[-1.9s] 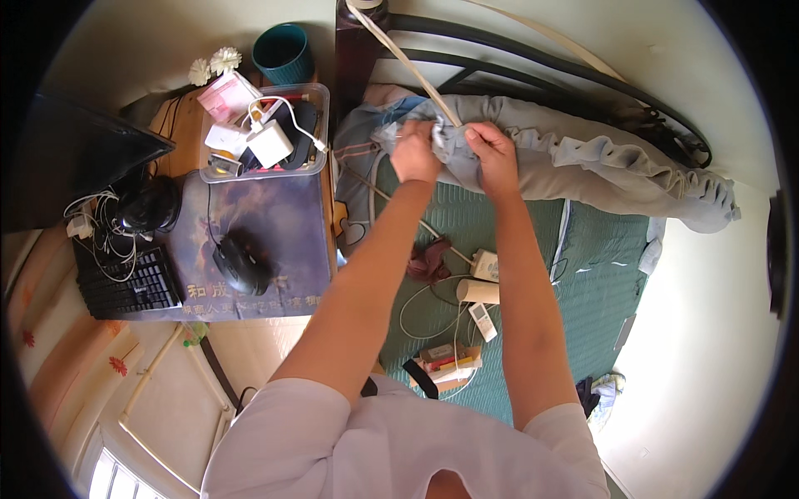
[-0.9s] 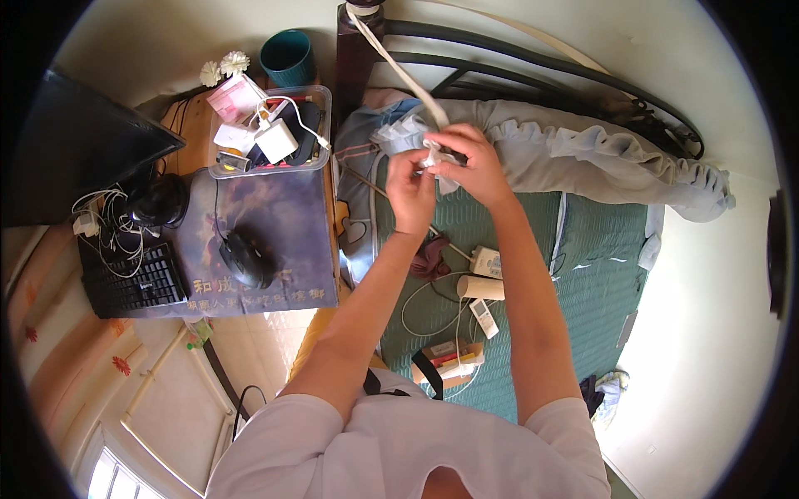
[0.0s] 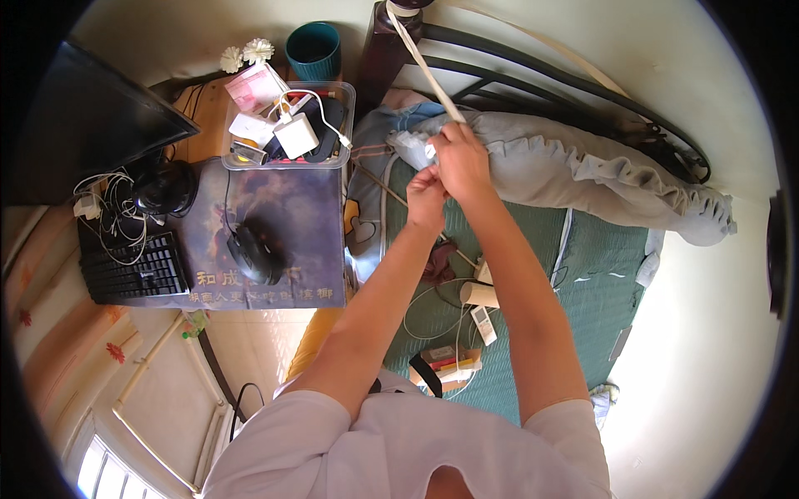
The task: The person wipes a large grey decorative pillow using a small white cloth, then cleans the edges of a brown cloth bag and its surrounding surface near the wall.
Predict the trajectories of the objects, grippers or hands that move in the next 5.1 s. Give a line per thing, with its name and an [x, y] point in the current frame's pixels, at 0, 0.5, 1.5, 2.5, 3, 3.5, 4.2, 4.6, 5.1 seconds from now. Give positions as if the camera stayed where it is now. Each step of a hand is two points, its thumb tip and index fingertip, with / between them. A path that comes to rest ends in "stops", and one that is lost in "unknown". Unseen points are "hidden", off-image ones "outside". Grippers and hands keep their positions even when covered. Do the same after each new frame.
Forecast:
long grey ruffled pillow: [568, 165] [567, 162] [575, 167] [579, 169] [580, 167] [581, 170] [580, 168] [581, 169] [583, 176]
small white cloth: [431, 150] [473, 131] [443, 151] [472, 182] [457, 135] [470, 144] [506, 144] [493, 157] [523, 150]
left hand: [445, 172]/[445, 165] [431, 151]/[427, 146] [440, 166]/[433, 157] [439, 143]/[440, 150] [439, 151]/[447, 148] [439, 149]/[446, 149] [432, 147]/[445, 150] [427, 151]/[441, 155] [477, 135]/[467, 140]
right hand: [435, 149]/[430, 140] [477, 146]/[468, 132] [456, 170]/[448, 151] [484, 192]/[474, 183] [457, 161]/[450, 146] [469, 159]/[463, 146] [509, 154]/[505, 140] [501, 165]/[492, 151] [524, 153]/[525, 143]

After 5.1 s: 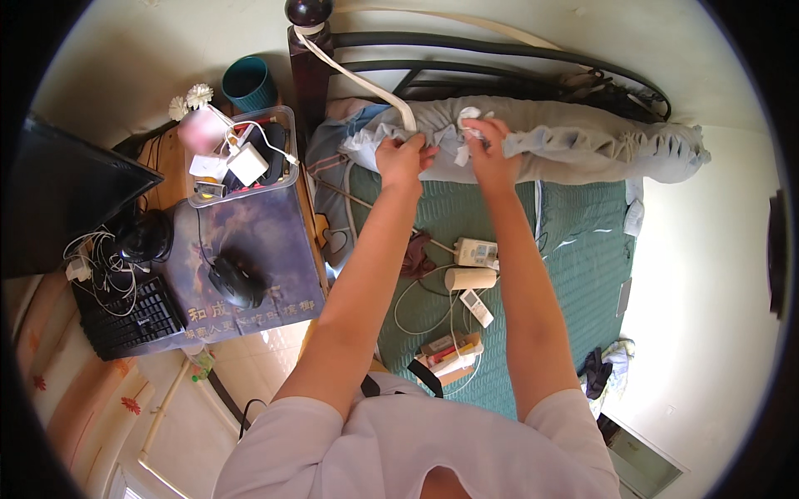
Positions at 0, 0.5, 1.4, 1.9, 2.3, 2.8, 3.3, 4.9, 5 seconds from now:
small white cloth: [467, 131] [469, 134] [449, 136] [450, 136] [409, 163] [382, 132] [360, 143] [211, 227] [211, 227]
brown cloth: [416, 256] [416, 256] [416, 256] [416, 256] hidden hidden hidden [401, 250] [398, 249]
left hand: [418, 128]/[412, 135] [411, 147]/[398, 144] [397, 152]/[387, 150] [400, 152]/[388, 150] [407, 169]/[405, 154] [376, 152]/[371, 121] [362, 154]/[359, 143] [355, 260]/[354, 235] [384, 251]/[380, 229]
right hand: [468, 134]/[467, 124] [470, 141]/[463, 127] [455, 148]/[445, 133] [459, 149]/[451, 134] [424, 182]/[409, 165] [413, 144]/[407, 134] [421, 137]/[418, 128] [413, 254]/[415, 241] [403, 249]/[404, 234]

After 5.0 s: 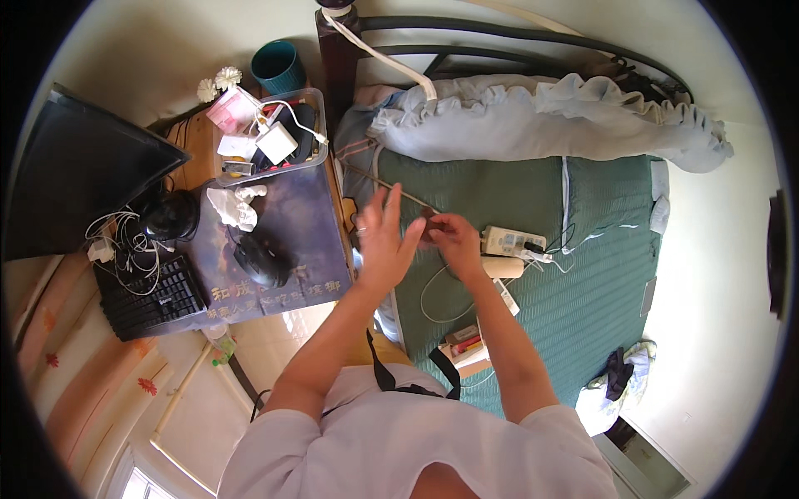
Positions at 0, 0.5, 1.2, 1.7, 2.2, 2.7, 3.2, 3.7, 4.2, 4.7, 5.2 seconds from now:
long grey ruffled pillow: [549, 121] [570, 120] [560, 110] [557, 115] [548, 113] [556, 115] [555, 121] [557, 120] [560, 125] [558, 120] [562, 113]
brown cloth: [429, 231] [423, 99] [435, 79] [366, 139] [403, 107] [376, 139] [423, 123] [372, 119] [457, 105] [413, 109] [518, 160]
left hand: [415, 231]/[412, 210] [495, 122]/[489, 89] [451, 72]/[449, 76] [346, 131]/[354, 129] [419, 106]/[413, 107] [364, 141]/[372, 132] [431, 110]/[414, 119] [376, 124]/[371, 116] [438, 90]/[437, 103] [390, 119]/[381, 109] [420, 131]/[409, 115]
right hand: [433, 233]/[435, 218] [500, 113]/[493, 99] [477, 92]/[482, 89] [481, 104]/[485, 94] [459, 90]/[461, 87] [488, 89]/[487, 89] [489, 97]/[486, 98] [495, 96]/[493, 97] [483, 107]/[482, 106] [484, 98]/[482, 95] [535, 172]/[520, 133]

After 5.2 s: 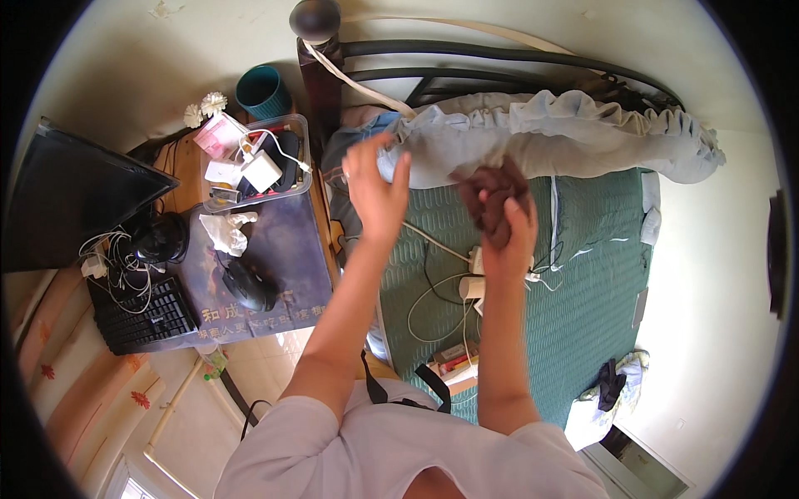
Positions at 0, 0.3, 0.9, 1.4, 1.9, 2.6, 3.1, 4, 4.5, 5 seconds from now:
long grey ruffled pillow: [544, 137] [554, 144] [563, 139] [575, 131] [575, 107] [586, 80] [577, 76] [575, 117] [575, 117] [564, 129]
brown cloth: [492, 197] [420, 120] [482, 146] [399, 145] [386, 106] [374, 95] [422, 63] [346, 141] [366, 129] [368, 156]
cream pillow strap: [358, 87] [358, 87] [358, 87] [387, 70] [392, 21] [350, 1] [314, 12] [329, 50] [324, 66] [340, 75]
left hand: [399, 157]/[388, 141] [411, 143]/[409, 136] [365, 128]/[372, 108] [362, 40]/[362, 43] [348, 4]/[354, 3] [300, 9]/outside [290, 19]/[307, 6] [329, 68]/[316, 76] [336, 87]/[330, 97] [339, 141]/[344, 138]
right hand: [514, 200]/[501, 158] [435, 148]/[428, 123] [500, 145]/[501, 103] [387, 104]/[391, 108] [393, 43]/[384, 55] [352, 30]/[366, 47] [309, 51]/[324, 61] [330, 89]/[341, 100] [353, 80]/[331, 70] [365, 93]/[357, 90]

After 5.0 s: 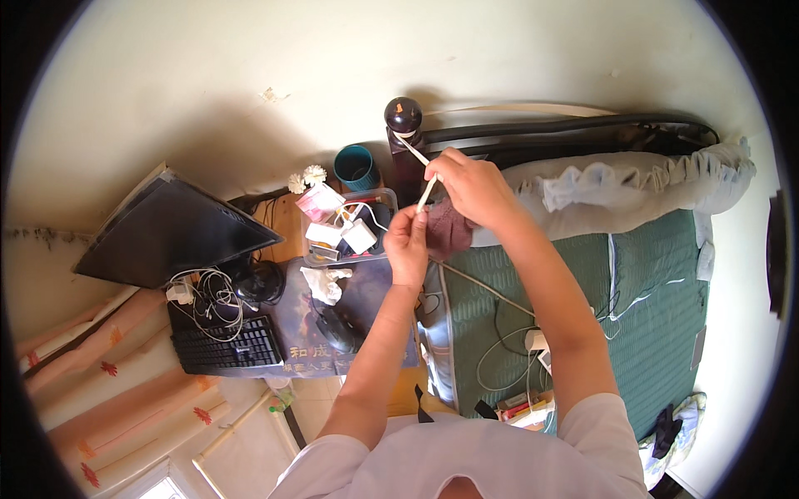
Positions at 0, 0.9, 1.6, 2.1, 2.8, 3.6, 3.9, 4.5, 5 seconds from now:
long grey ruffled pillow: [597, 196] [595, 172] [588, 162] [598, 169] [616, 177] [595, 174] [595, 185] [605, 171] [599, 155]
brown cloth: [447, 228] [440, 170] [437, 160] [413, 155] [427, 170] [433, 196] [438, 215] [443, 197] [434, 176]
cream pillow strap: [424, 166] [404, 112] [393, 111] [388, 111] [384, 119] [407, 138] [416, 152] [429, 125] [421, 107]
left hand: [421, 214]/[425, 211] [402, 132]/[395, 135] [385, 129]/[386, 132] [365, 123]/[364, 115] [370, 129]/[368, 111] [381, 128]/[378, 107] [384, 141]/[374, 116] [417, 113]/[412, 118] [402, 88]/[393, 84]
right hand: [442, 176]/[436, 174] [408, 104]/[411, 101] [407, 101]/[405, 103] [381, 100]/[382, 95] [395, 125]/[392, 116] [428, 160]/[437, 154] [441, 175]/[438, 177] [446, 150]/[443, 153] [438, 125]/[435, 129]

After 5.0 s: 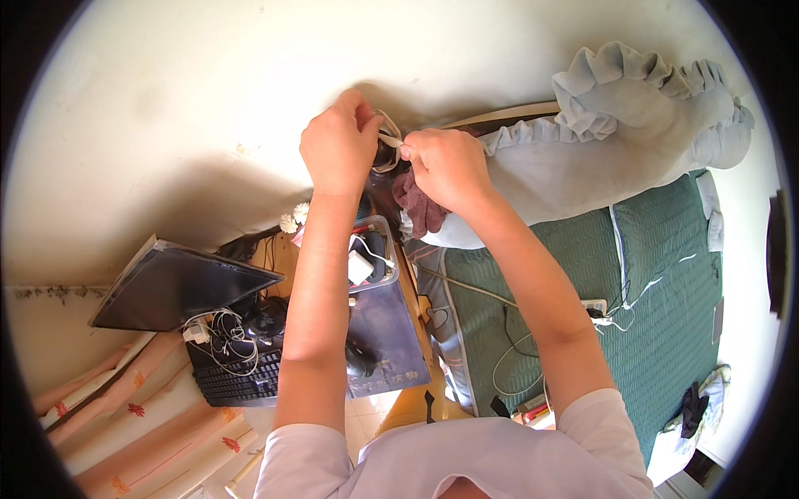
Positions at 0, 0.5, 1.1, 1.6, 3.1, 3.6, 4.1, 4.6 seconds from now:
long grey ruffled pillow: [587, 156] [586, 155] [585, 153] [584, 153] [595, 185] [608, 183] [596, 180] [577, 176]
brown cloth: [418, 203] [419, 204] [419, 203] [418, 202] [528, 275] [543, 251] [485, 196] [455, 188]
cream pillow strap: [390, 140] [401, 133] [394, 148] [377, 138] [409, 188] stops
left hand: [373, 118]/[364, 115] [358, 163]/[342, 157] [362, 157]/[400, 131] [362, 160]/[352, 142] [433, 204]/[416, 194] [463, 202]/[461, 182] [422, 189]/[422, 179] [418, 198]/[420, 202]
right hand: [415, 150]/[412, 154] [414, 155]/[410, 158] [412, 156]/[408, 157] [411, 152]/[408, 154] [552, 250]/[552, 237] [552, 244]/[555, 227] [488, 197]/[489, 182] [472, 195]/[463, 194]

